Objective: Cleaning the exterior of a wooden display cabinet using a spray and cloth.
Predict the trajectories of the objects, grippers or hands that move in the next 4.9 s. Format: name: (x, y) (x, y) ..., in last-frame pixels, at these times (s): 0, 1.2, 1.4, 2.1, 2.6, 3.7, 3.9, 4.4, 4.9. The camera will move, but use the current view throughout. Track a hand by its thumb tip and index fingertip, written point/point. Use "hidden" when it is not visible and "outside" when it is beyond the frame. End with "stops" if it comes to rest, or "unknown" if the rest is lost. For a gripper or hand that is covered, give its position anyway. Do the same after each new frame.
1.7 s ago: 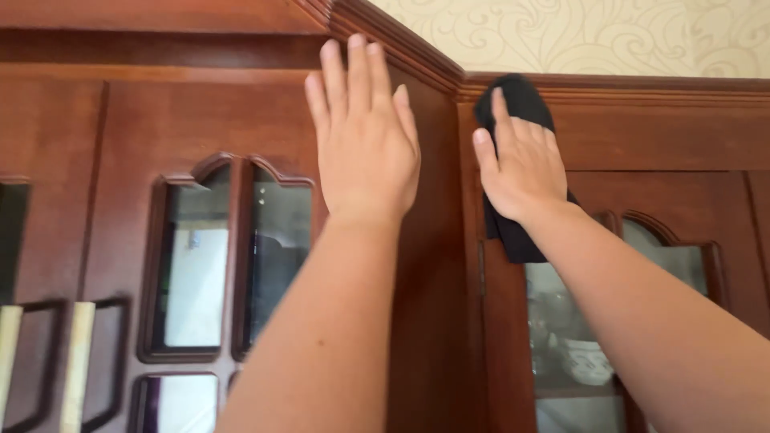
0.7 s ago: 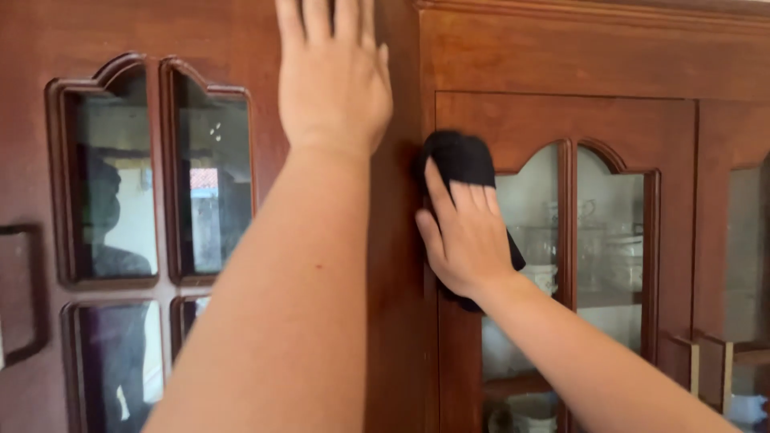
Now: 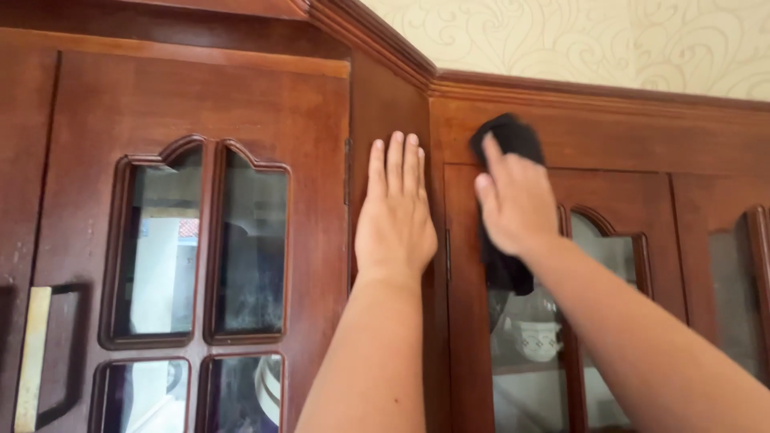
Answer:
black cleaning cloth: (508, 168) (564, 292) (548, 355) (571, 402) outside outside outside outside (642, 373)
left hand: (425, 202)/(420, 149) (521, 303)/(497, 249) (532, 337)/(507, 280) (533, 359)/(507, 301) (530, 360)/(509, 305) (530, 373)/(510, 318) (531, 379)/(512, 323) (537, 383)/(520, 325) (544, 377)/(527, 319)
right hand: (477, 180)/(484, 143) (520, 309)/(530, 270) (531, 380)/(527, 337) outside/(545, 395) outside outside outside outside (623, 365)/(642, 325)

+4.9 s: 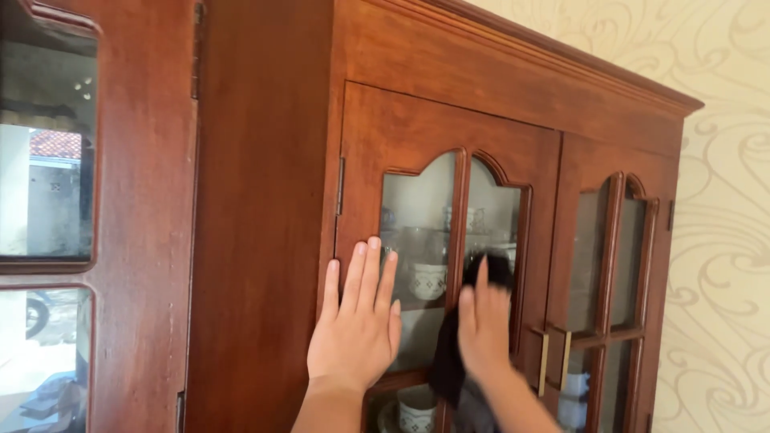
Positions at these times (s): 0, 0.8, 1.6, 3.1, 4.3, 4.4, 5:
black cleaning cloth: (476, 301) (477, 244) (489, 284) (484, 377) (481, 368) (465, 378) (489, 378)
left hand: (396, 306)/(388, 253) (397, 305)/(389, 251) (404, 280)/(399, 230) (451, 397)/(438, 347) outside/(413, 372) stops
right hand: (463, 294)/(484, 262) (463, 219)/(484, 200) (466, 272)/(488, 244) (466, 392)/(477, 346) (464, 423)/(461, 358) (452, 431)/(446, 361) (481, 431)/(470, 356)

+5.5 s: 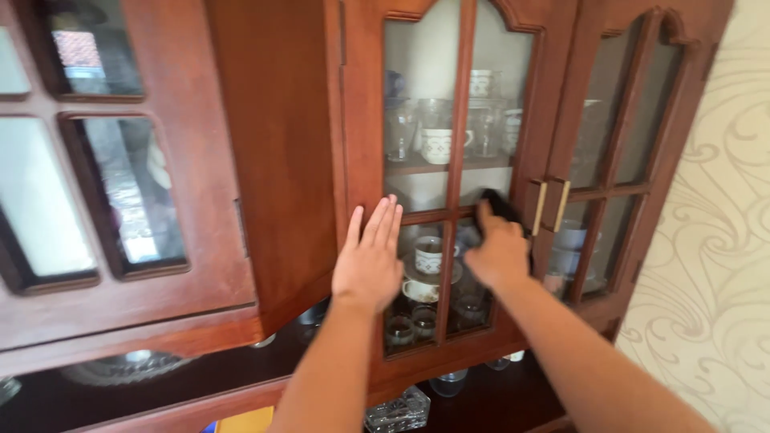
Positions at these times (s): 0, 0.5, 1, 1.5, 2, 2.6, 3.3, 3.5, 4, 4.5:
black cleaning cloth: (500, 214) (435, 238) (448, 221) (415, 223) (416, 220) (418, 265) (444, 233) (432, 308) (426, 311) (421, 351)
left hand: (402, 261)/(401, 208) (386, 261)/(384, 211) (393, 265)/(380, 214) (398, 267)/(382, 214) (398, 266)/(381, 212) (397, 268)/(385, 214) (399, 271)/(389, 231) (400, 273)/(389, 235) stops
right hand: (474, 256)/(484, 199) (435, 270)/(427, 213) (433, 271)/(431, 212) (407, 273)/(408, 215) (410, 272)/(410, 210) (409, 324)/(404, 264) (425, 276)/(439, 226) (407, 352)/(423, 297) (411, 369)/(411, 316) (418, 400)/(411, 350)

